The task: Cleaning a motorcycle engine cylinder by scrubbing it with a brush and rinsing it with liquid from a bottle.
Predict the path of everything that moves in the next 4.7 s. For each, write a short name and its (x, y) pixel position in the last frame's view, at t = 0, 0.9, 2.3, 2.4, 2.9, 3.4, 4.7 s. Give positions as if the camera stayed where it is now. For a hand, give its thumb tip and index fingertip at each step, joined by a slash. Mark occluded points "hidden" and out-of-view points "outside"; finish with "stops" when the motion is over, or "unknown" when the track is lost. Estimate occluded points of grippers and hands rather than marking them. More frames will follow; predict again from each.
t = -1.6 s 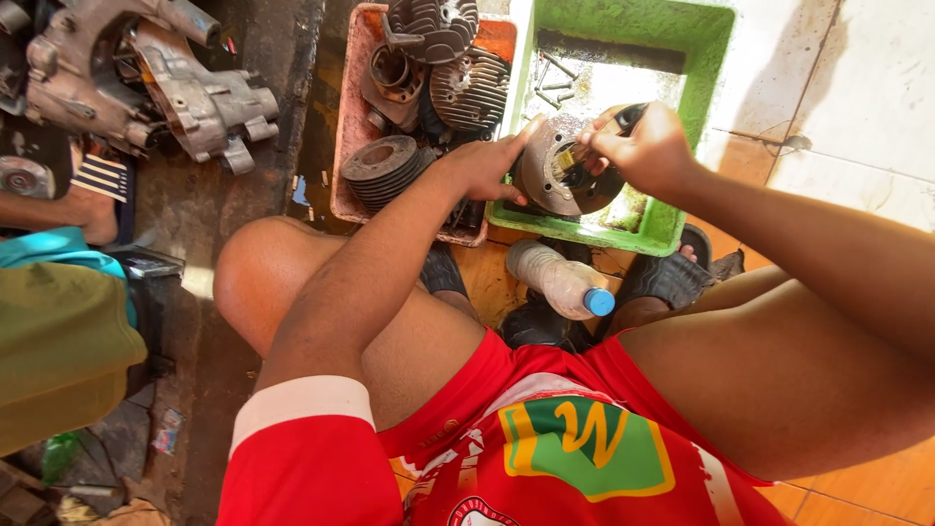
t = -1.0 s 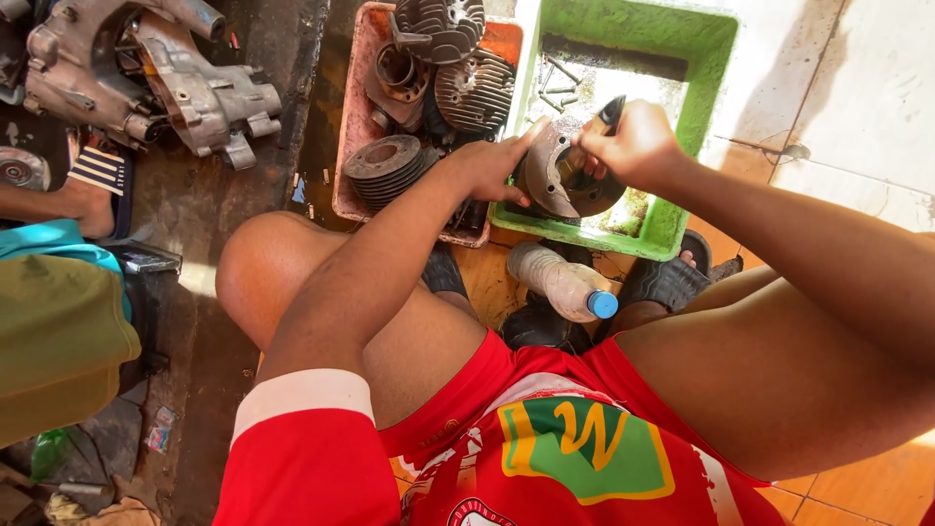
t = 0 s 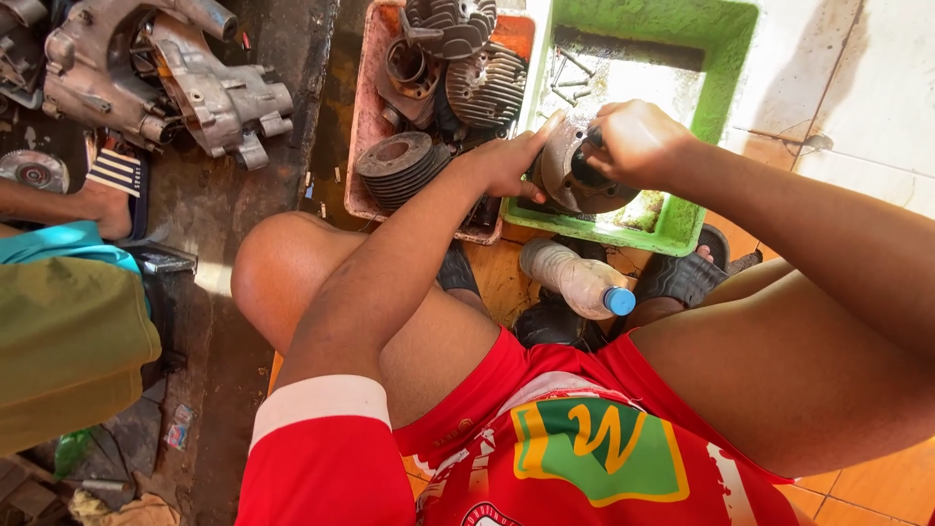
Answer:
left hand: (535, 205)/(557, 111) (540, 205)/(548, 123) (540, 202)/(546, 125) (539, 205)/(544, 129) (543, 200)/(543, 122) (542, 204)/(542, 129) (539, 204)/(543, 132)
right hand: (596, 153)/(611, 147) (596, 179)/(599, 167) (597, 152)/(613, 150) (594, 155)/(609, 152) (597, 154)/(615, 150) (597, 152)/(614, 142) (587, 157)/(579, 156)

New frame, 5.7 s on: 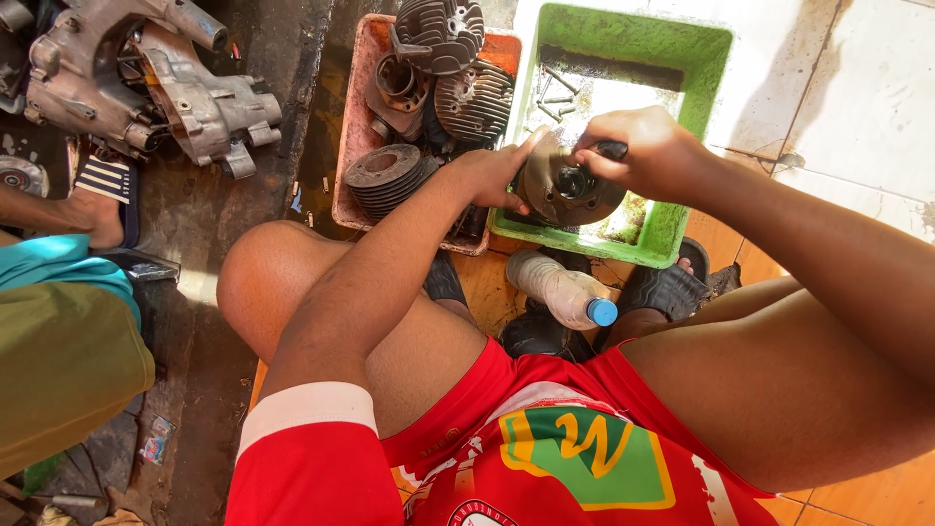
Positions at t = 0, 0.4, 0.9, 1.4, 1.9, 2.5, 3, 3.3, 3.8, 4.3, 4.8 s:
finned engine cylinder with round top: (570, 178) (567, 176) (568, 177) (572, 174) (575, 173) (574, 173) (572, 172) (568, 171) (576, 171) (609, 99) (624, 106)
black-handled paintbrush: (596, 155) (590, 164) (595, 156) (635, 139) (646, 145) (644, 181) (671, 234) hidden hidden hidden hidden
left hand: (528, 213)/(532, 144) (531, 216)/(533, 144) (525, 214)/(528, 144) (516, 216)/(540, 121) (519, 217)/(545, 119) (563, 184)/(542, 120) (564, 178)/(519, 149) (567, 175)/(522, 164) (572, 173)/(527, 158) (592, 99)/(549, 79) (606, 105)/(585, 88)
right hand: (585, 154)/(583, 151) (582, 175)/(576, 170) (585, 157)/(590, 148) (647, 137)/(651, 136) (650, 133)/(658, 133) (622, 150)/(631, 143) (602, 153)/(613, 154) (571, 176)/(617, 163) (587, 172)/(621, 169) (627, 102)/(668, 98) (639, 113)/(670, 117)

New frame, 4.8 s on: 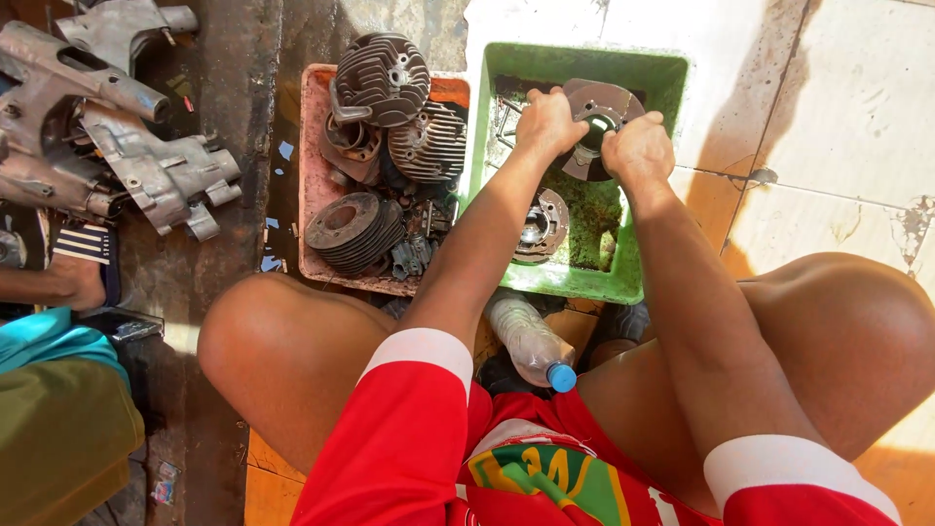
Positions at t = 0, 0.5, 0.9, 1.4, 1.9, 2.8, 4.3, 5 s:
finned engine cylinder with round top: (596, 126) (601, 121) (605, 122) (608, 117) (603, 110) (609, 102) (593, 159) (574, 185)
shiny engine cylinder with side port: (539, 225) (539, 225) (539, 225) (539, 225) (539, 225) (531, 215) (510, 141) (521, 121)
black-handled paintbrush: hidden hidden hidden hidden hidden (671, 175) (662, 206) (644, 229)
left hand: (577, 126)/(555, 108) (579, 119)/(560, 91) (584, 120)/(557, 85) (575, 111)/(558, 88) (445, 147)/(442, 131) (526, 214)/(539, 169) (496, 130)/(469, 116) (511, 99)/(502, 83)
right hand: (613, 133)/(646, 134) (617, 127)/(647, 132) (617, 129)/(655, 124) (626, 125)/(656, 128) (639, 124)/(643, 113) (595, 156)/(607, 125) (582, 169)/(595, 204) (561, 210)/(569, 205)

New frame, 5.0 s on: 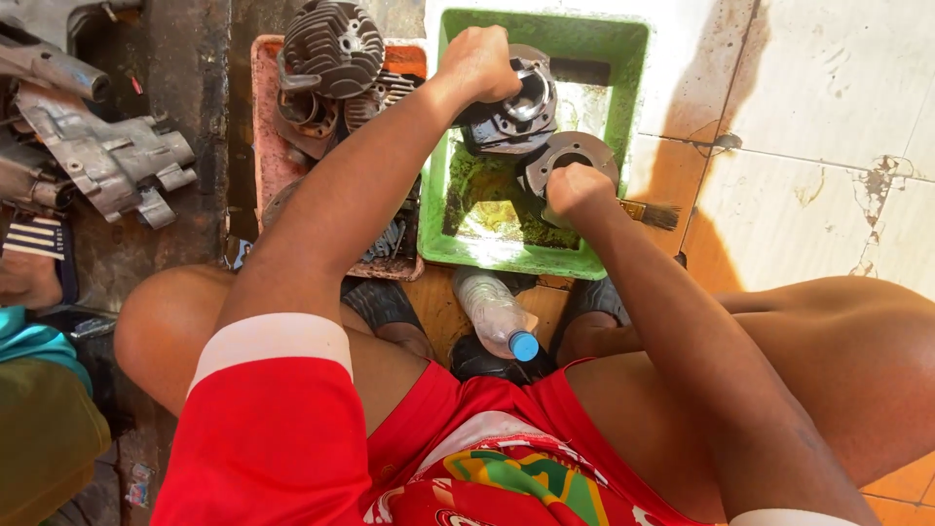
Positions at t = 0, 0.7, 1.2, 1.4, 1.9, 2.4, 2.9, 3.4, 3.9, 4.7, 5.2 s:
finned engine cylinder with round top: (570, 169) (550, 199) (559, 200) (565, 187) (539, 193) (530, 198) (536, 193) (543, 206) (540, 196) (531, 201) (520, 257)
shiny engine cylinder with side port: (511, 105) (577, 112) stops
rusty dark finned engine cylinder: (283, 205) (283, 205) (283, 205) (283, 205) (283, 205) (283, 205) (283, 205) (298, 244) (345, 220) (330, 236) (400, 322)
black-handled paintbrush: (643, 213) (598, 207) (640, 210) (636, 212) (625, 218) (615, 200) (632, 187) (652, 172) (654, 191) (655, 202) (600, 226)
left hand: (502, 81)/(492, 65) (561, 102)/(552, 69) (530, 112)/(516, 90) (511, 144)/(509, 146) (480, 153)/(494, 169) (491, 168)/(484, 193) (519, 175)/(497, 197) (386, 196)/(351, 168) (385, 215)/(350, 191) (346, 187)/(314, 212) (385, 186)/(438, 177)
right hand: (557, 196)/(565, 191) (531, 226)/(539, 233) (556, 211)/(565, 220) (539, 180)/(579, 171) (548, 160)/(562, 178) (564, 167)/(585, 178) (531, 193)/(577, 179) (576, 190)/(578, 183) (578, 171)/(582, 182) (578, 185)/(587, 187) (510, 175)/(513, 175)

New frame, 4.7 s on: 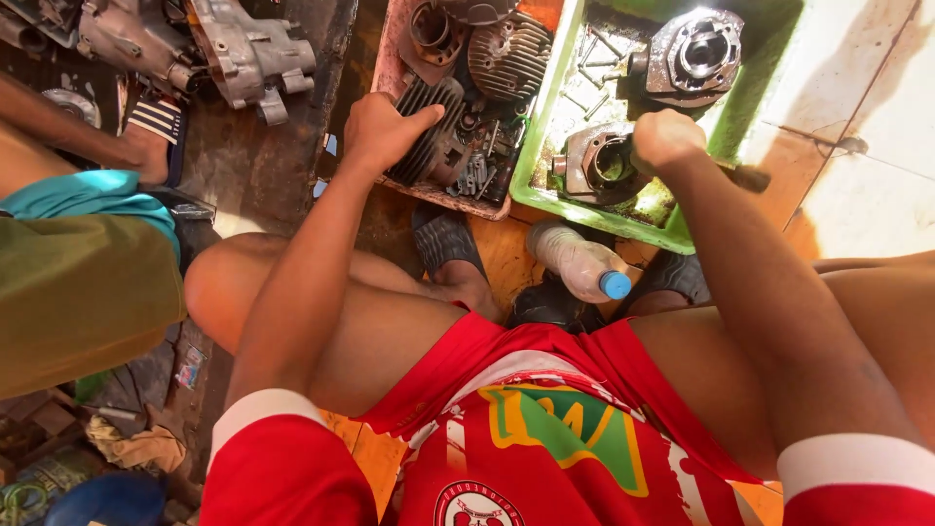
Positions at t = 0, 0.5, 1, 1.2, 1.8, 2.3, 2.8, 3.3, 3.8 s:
rusty dark finned engine cylinder: (428, 131) (532, 135) (590, 179) (593, 181) (619, 167) (625, 160) (615, 160) (618, 160) (626, 154)
black-handled paintbrush: (735, 174) (693, 152) (677, 221) (684, 214) (687, 206) (708, 178) (676, 194) (648, 209) (622, 222)
left hand: (435, 112)/(400, 134) (491, 83)/(535, 92) (573, 119)/(566, 151) (580, 124)/(577, 151) (599, 121)/(590, 143) (604, 117)/(592, 147) (593, 119)/(600, 162) (603, 112)/(610, 160) (606, 106)/(605, 153)
right hand: (656, 149)/(663, 155) (609, 93)/(610, 97) (642, 166)/(633, 163) (649, 153)/(643, 166) (670, 122)/(672, 157) (686, 128)/(692, 153) (670, 230)/(677, 232) (651, 179)/(644, 177) (619, 198)/(613, 197)

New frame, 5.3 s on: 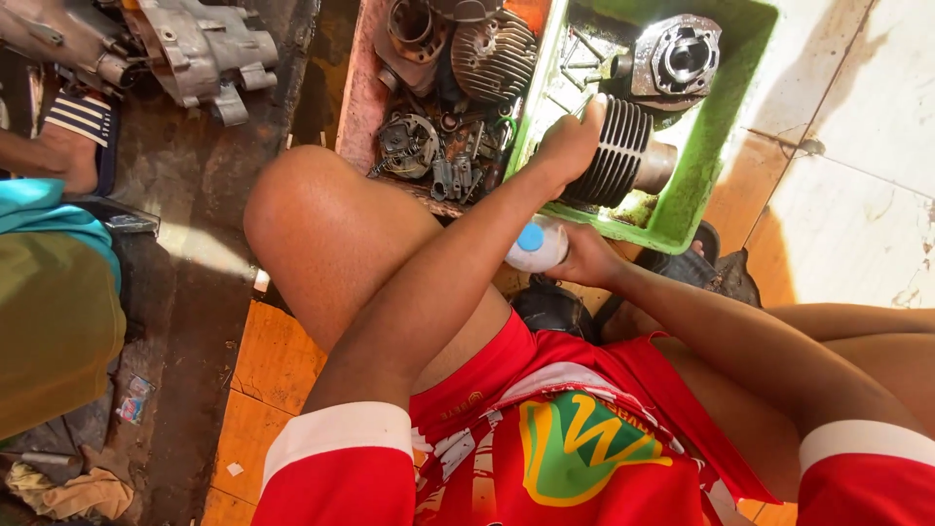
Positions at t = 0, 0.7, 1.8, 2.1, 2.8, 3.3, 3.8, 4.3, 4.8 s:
rusty dark finned engine cylinder: (617, 152) (608, 146) (620, 146) (620, 145) (622, 140) (624, 135) (625, 121) (626, 144) (624, 143)
plastic bottle with blue cap: (536, 245) (746, 228) (717, 371) (702, 361) (701, 348) (714, 332) (723, 330) (756, 389) (759, 378)
left hand: (592, 105)/(598, 149) (576, 98)/(587, 139) (604, 96)/(597, 135) (607, 96)/(600, 138) (603, 95)/(590, 117) (615, 101)/(613, 136) (620, 101)/(609, 139) stops
right hand: (545, 270)/(536, 230) (797, 192)/(722, 180) (715, 310)/(693, 319) (701, 302)/(680, 313) (702, 295)/(677, 293) (713, 263)/(690, 282) (848, 242)/(806, 253) (892, 285)/(849, 289) (771, 312)/(745, 315)

